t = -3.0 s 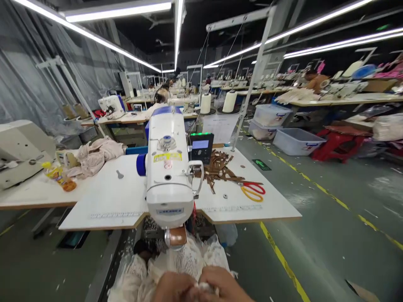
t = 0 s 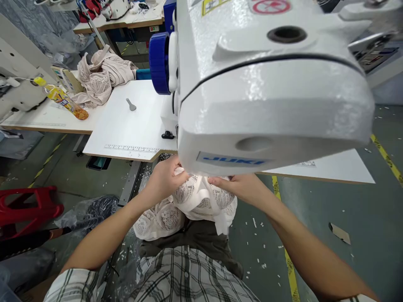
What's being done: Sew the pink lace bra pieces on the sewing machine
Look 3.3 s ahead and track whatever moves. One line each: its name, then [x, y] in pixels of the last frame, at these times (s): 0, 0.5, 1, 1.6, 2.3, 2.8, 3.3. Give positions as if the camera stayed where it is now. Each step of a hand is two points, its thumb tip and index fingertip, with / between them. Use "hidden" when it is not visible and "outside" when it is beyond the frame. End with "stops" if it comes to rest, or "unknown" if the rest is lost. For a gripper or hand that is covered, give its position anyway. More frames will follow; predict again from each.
pale pink lace bra: [205, 198] [206, 196] [202, 195] [213, 193] [210, 211] [202, 199] [203, 197]
left hand: [188, 172]/[188, 169] [184, 172]/[187, 166] [181, 168]/[179, 169] [176, 169]/[174, 163] [198, 194]/[193, 198] [188, 176]/[184, 176] [184, 168]/[185, 170]
right hand: [208, 178]/[216, 184] [208, 173]/[204, 168] [224, 181]/[209, 178] [247, 181]/[240, 173] [208, 193]/[205, 198] [205, 179]/[214, 189] [203, 177]/[204, 176]

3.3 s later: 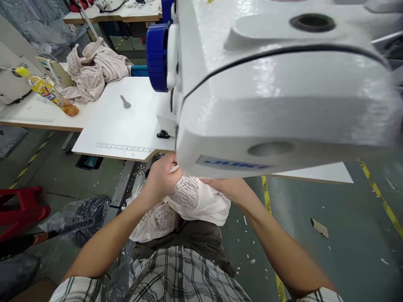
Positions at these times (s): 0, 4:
right hand: [199, 178]/[199, 177] [231, 288]/[227, 264]

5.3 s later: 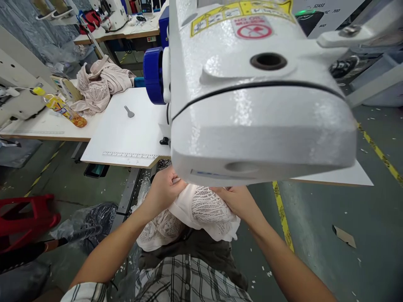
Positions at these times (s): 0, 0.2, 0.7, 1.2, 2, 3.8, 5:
pale pink lace bra: [203, 208] [200, 207] [203, 209] [201, 221] [203, 206] [212, 203] [202, 247]
left hand: [183, 181]/[178, 184] [178, 180]/[174, 183] [181, 180]/[177, 183] outside/[258, 267] [185, 178]/[184, 180] [175, 181]/[176, 176] [204, 237]/[212, 229]
right hand: [207, 184]/[207, 185] [211, 205]/[199, 182] [219, 216]/[216, 223] unknown

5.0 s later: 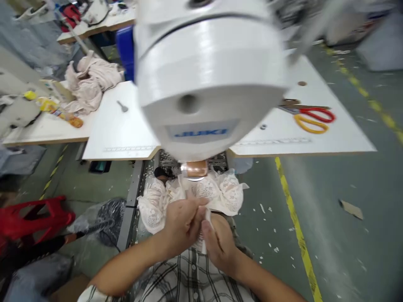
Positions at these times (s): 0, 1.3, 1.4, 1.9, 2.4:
pale pink lace bra: [201, 220] [201, 186] stops
left hand: [203, 211]/[211, 203] [178, 159]/[181, 158] [179, 159]/[180, 159] [176, 161]/[177, 162] [203, 211]/[179, 180]

